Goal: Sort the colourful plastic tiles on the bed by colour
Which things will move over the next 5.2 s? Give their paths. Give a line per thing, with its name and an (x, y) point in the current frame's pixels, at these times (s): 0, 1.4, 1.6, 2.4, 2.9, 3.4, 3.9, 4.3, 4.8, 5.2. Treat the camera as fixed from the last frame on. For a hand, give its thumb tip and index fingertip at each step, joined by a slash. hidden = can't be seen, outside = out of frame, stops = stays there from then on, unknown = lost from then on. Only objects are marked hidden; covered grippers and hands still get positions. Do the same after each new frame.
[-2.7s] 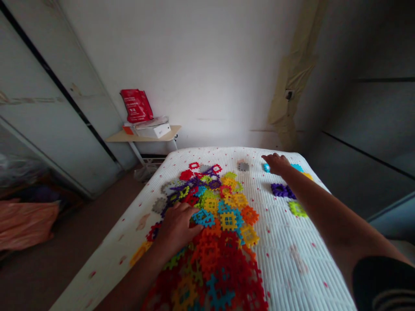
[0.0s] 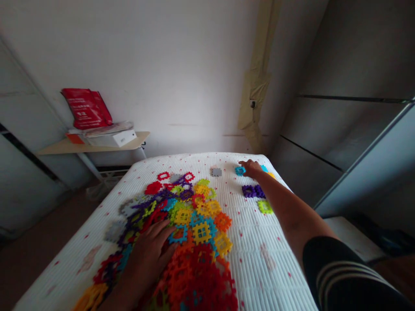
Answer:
light blue open-frame tile: (178, 233) (180, 234) (182, 234) (194, 222) (223, 177) (240, 170) stops
left hand: (175, 242)/(176, 229) (175, 225)/(169, 233) (175, 233)/(169, 240) (190, 217)/(186, 223) (187, 216)/(186, 215) (168, 224)/(167, 224) (165, 225)/(165, 226) (156, 215)/(162, 212) (167, 206)/(166, 209) (162, 209)/(166, 213)
right hand: (245, 175)/(239, 163) (224, 205)/(220, 206) (224, 205)/(220, 206) (197, 233)/(190, 209) (226, 185)/(219, 169) (243, 174)/(237, 162) (245, 173)/(236, 165) (230, 189)/(221, 178) (222, 206)/(218, 206) (223, 206)/(220, 206)

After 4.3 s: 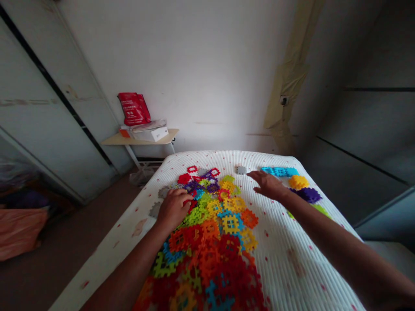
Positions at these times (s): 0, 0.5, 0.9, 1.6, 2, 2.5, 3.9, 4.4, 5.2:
light blue solid tile: (199, 194) (199, 191) (203, 192) (202, 194) (205, 185) (218, 194) (292, 168) (290, 169) (291, 171)
left hand: (189, 202)/(193, 200) (196, 195)/(195, 198) (192, 198)/(195, 202) (199, 202)/(198, 200) (202, 193)/(201, 192) (211, 199)/(213, 194) unknown
right hand: (257, 188)/(247, 176) (248, 203)/(243, 203) (248, 204)/(245, 203) (247, 203)/(244, 204) (249, 203)/(244, 202) (219, 205)/(217, 186) (298, 172)/(287, 159) (297, 174)/(286, 161) (256, 206)/(251, 198)

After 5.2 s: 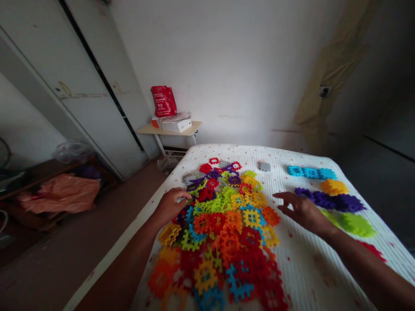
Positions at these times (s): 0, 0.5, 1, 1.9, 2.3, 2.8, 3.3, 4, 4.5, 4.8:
light blue window tile: (190, 213) (191, 209) (206, 200) (222, 210) (222, 210) (311, 168) (309, 170) (311, 168) (318, 172) (308, 171)
left hand: (186, 200)/(191, 199) (190, 211)/(190, 213) (201, 201)/(198, 199) (211, 211)/(214, 215) (214, 213)/(217, 213) (213, 211)/(216, 207) stops
right hand: (280, 204)/(274, 195) (280, 216)/(276, 211) (280, 215)/(274, 211) (222, 223)/(220, 203) (221, 222)/(218, 198) (314, 173)/(308, 156) (313, 175)/(307, 160) (303, 182)/(294, 170) (331, 177)/(323, 168) (316, 185)/(309, 174)

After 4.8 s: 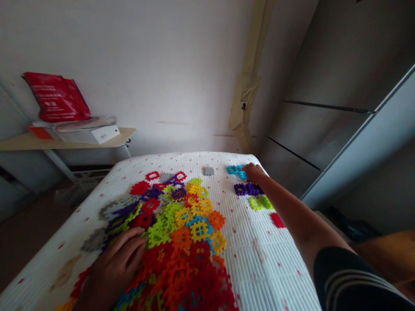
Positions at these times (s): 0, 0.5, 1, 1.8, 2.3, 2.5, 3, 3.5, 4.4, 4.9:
light blue lattice tile: hidden hidden hidden hidden hidden hidden (197, 222) (197, 222) (207, 230) (210, 228)
left hand: (144, 249)/(148, 242) (144, 249)/(148, 242) (143, 250)/(147, 242) (144, 250)/(148, 243) (145, 249)/(148, 242) (144, 249)/(147, 242) (143, 249)/(147, 242) (144, 246)/(150, 243) (196, 230)/(205, 221) (201, 238)/(208, 225)
right hand: (248, 179)/(242, 172) (245, 176)/(241, 169) (244, 170)/(242, 166) (244, 174)/(242, 167) (243, 171)/(242, 165) (242, 170)/(241, 164) (245, 171)/(239, 160) (234, 189)/(230, 185) (228, 213)/(223, 212) (228, 214)/(223, 213)

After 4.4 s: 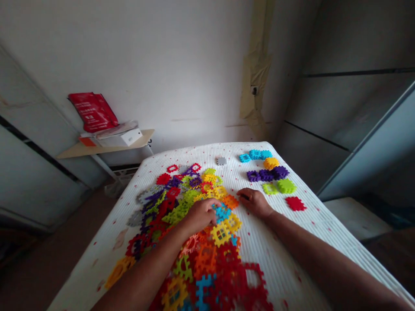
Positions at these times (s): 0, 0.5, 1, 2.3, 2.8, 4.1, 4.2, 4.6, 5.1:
light blue lattice tile: (222, 212) (225, 210) (223, 211) (219, 198) (257, 150) (254, 152) stops
left hand: (212, 211)/(220, 204) (217, 218)/(223, 208) (215, 215)/(222, 200) (218, 203)/(215, 191) (193, 198)/(185, 183) (203, 208)/(208, 210) (205, 206)/(210, 206) (203, 202)/(204, 193) (212, 202)/(209, 200)
right hand: (241, 198)/(237, 197) (241, 198)/(236, 197) (241, 198)/(236, 197) (220, 208)/(213, 191) (259, 156)/(256, 142) (243, 164)/(238, 156) (236, 178)/(232, 174) (234, 194)/(230, 193) (234, 194)/(229, 193)

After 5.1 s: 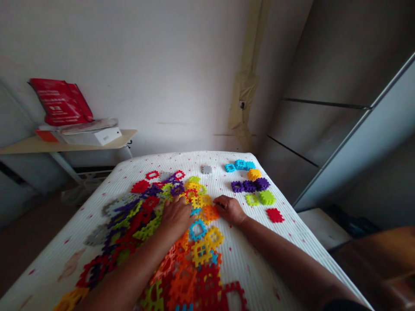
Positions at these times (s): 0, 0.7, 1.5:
left hand: (194, 215)/(191, 213) (183, 215)/(188, 210) (189, 211)/(191, 203)
right hand: (218, 206)/(213, 205) (218, 206)/(213, 205) (200, 216)/(195, 200)

